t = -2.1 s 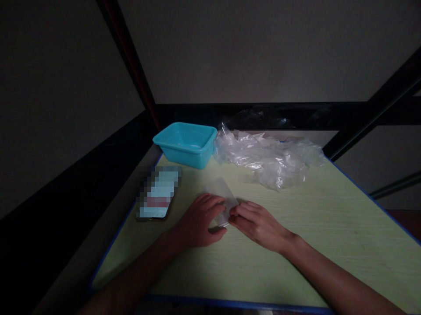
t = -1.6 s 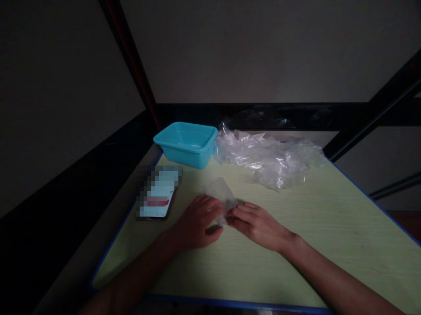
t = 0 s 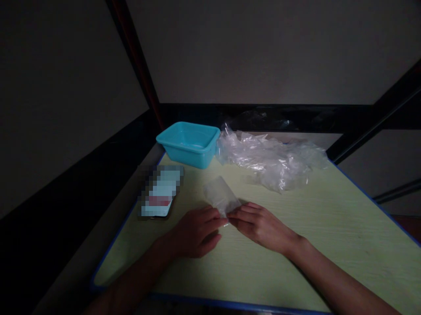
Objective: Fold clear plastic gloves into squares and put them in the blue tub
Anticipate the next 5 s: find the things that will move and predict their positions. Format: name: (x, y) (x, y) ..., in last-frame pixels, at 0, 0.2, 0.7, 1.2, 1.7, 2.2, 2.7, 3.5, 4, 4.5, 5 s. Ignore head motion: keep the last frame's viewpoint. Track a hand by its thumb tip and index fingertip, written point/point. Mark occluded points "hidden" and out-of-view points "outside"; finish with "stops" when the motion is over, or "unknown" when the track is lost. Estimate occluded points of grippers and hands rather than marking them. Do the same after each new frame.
right hand: (232, 224)/(229, 223) (234, 226)/(228, 224) (237, 216)/(228, 210) (232, 208)/(226, 196) (222, 199)/(221, 187) (226, 192)/(222, 178) (241, 221)/(238, 215) (241, 217)/(240, 218) (250, 211)/(244, 209) (246, 215)/(242, 216) (244, 216)/(241, 218)

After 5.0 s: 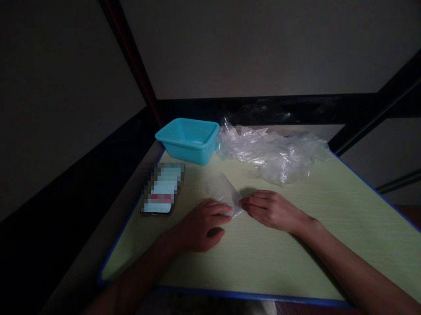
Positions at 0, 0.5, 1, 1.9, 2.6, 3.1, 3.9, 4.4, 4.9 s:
clear plastic glove: (224, 194) (224, 194) (224, 193) (231, 200) (238, 198) (239, 209) (234, 202) (236, 198) (237, 196)
left hand: (222, 231)/(234, 225) (222, 231)/(234, 224) (221, 231)/(234, 224) (223, 225)/(231, 203) (229, 211)/(241, 204) (239, 187)/(236, 193) (232, 186)/(223, 199) (232, 194)/(231, 195) (230, 193)/(232, 195)
right hand: (246, 210)/(243, 212) (249, 210)/(240, 209) (246, 206)/(246, 209) (248, 207)/(242, 208) (257, 205)/(250, 204) (250, 179)/(238, 196) (238, 199)/(242, 201) (243, 192)/(248, 198) (246, 193)/(246, 194)

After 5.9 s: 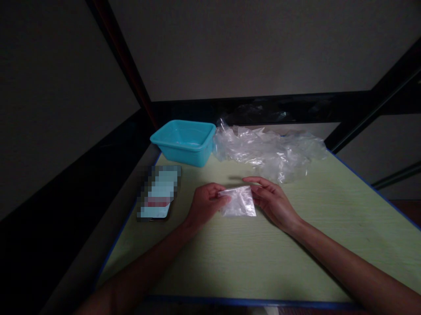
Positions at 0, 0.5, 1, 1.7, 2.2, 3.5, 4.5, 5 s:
clear plastic glove: (238, 200) (237, 201) (242, 204) (238, 209) (238, 211) (239, 224) (238, 203) (241, 197)
left hand: (232, 199)/(226, 194) (231, 196)/(228, 193) (236, 199)/(232, 205) (235, 196)/(235, 195) (235, 194)/(225, 209) (237, 201)/(224, 215) (233, 193)/(229, 202) (242, 200)/(240, 204)
right hand: (248, 188)/(243, 181) (241, 197)/(240, 195) (243, 194)/(242, 193) (241, 198)/(250, 208) (240, 200)/(250, 211) (248, 210)/(254, 218) (241, 199)/(239, 206) (245, 192)/(244, 197)

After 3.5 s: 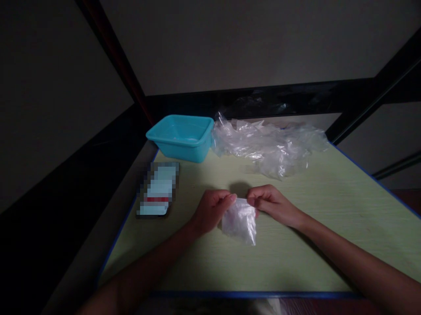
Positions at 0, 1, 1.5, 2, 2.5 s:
clear plastic glove: (239, 219) (238, 198) (241, 191) stops
left hand: (237, 196)/(224, 210) (232, 188)/(229, 198) (241, 195)/(240, 199) (241, 195)/(240, 196) (242, 204)/(240, 194)
right hand: (248, 205)/(255, 213) (241, 194)/(239, 201) (244, 186)/(244, 192) (243, 188)/(245, 195) (245, 186)/(250, 194)

